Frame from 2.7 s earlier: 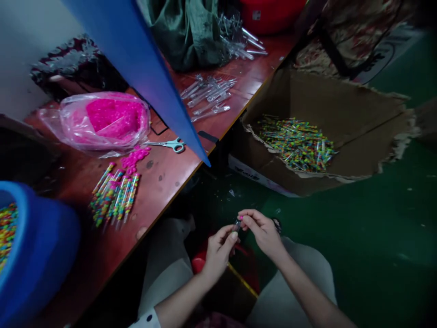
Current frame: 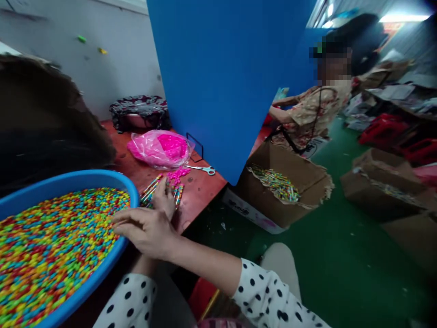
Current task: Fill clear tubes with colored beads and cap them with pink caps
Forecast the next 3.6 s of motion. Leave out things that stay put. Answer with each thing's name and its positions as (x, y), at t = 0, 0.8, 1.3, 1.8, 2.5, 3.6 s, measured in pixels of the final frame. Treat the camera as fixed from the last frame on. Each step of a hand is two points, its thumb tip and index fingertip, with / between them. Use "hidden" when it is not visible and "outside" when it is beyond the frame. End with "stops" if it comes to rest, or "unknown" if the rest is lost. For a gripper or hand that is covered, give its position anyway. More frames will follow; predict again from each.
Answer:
left hand: (172, 186)/(170, 173) (200, 230)/(194, 208) stops
right hand: (113, 228)/(107, 221) (262, 273)/(257, 274) (260, 282)/(255, 281) (268, 279)/(263, 276) stops

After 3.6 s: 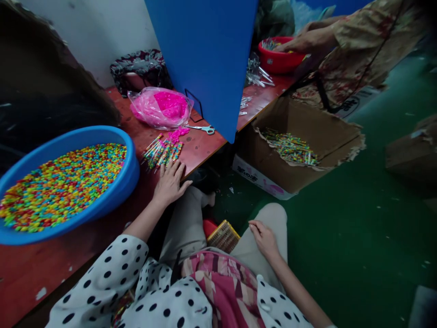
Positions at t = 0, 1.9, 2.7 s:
left hand: (191, 181)/(185, 164) (180, 172)/(171, 159) (257, 278)/(238, 269)
right hand: (252, 225)/(248, 224) (277, 199)/(269, 198) (304, 170)/(293, 167)

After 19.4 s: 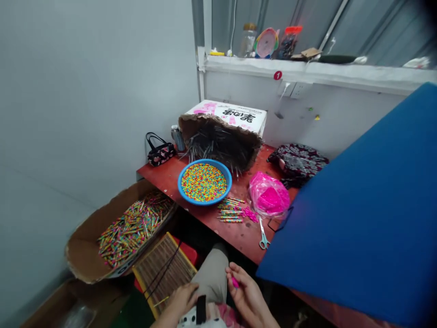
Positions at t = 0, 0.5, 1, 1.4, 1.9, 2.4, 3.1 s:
handful of pink caps and beads: (235, 282) (235, 208) (218, 186) (216, 185) (215, 183) (217, 193) (217, 193)
left hand: (197, 295)/(204, 290) (203, 204)/(209, 206) (190, 195)/(194, 198) (188, 199)/(194, 197) (188, 206)/(193, 199) (230, 225)/(234, 202) (228, 218)/(233, 209)
right hand: (231, 274)/(232, 267) (235, 190)/(236, 190) (224, 172)/(219, 170) (221, 172)/(216, 170) (208, 180)/(209, 179) (237, 222)/(244, 223) (232, 213)/(236, 212)

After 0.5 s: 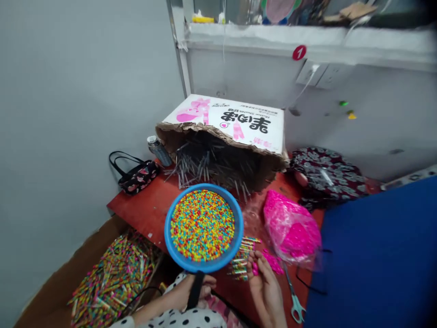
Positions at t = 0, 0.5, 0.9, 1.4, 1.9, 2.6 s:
handful of pink caps and beads: (255, 267) (223, 221) (220, 221) (219, 221) (223, 234) (223, 234)
left hand: (209, 289)/(218, 282) (186, 263)/(193, 259) (183, 266)/(192, 259) (185, 274)/(191, 267) (249, 289)/(249, 249) (243, 271)/(247, 254)
right hand: (258, 257)/(257, 251) (232, 208)/(224, 205) (228, 212)/(219, 208) (210, 227)/(211, 224) (261, 291)/(268, 285) (250, 269)/(253, 260)

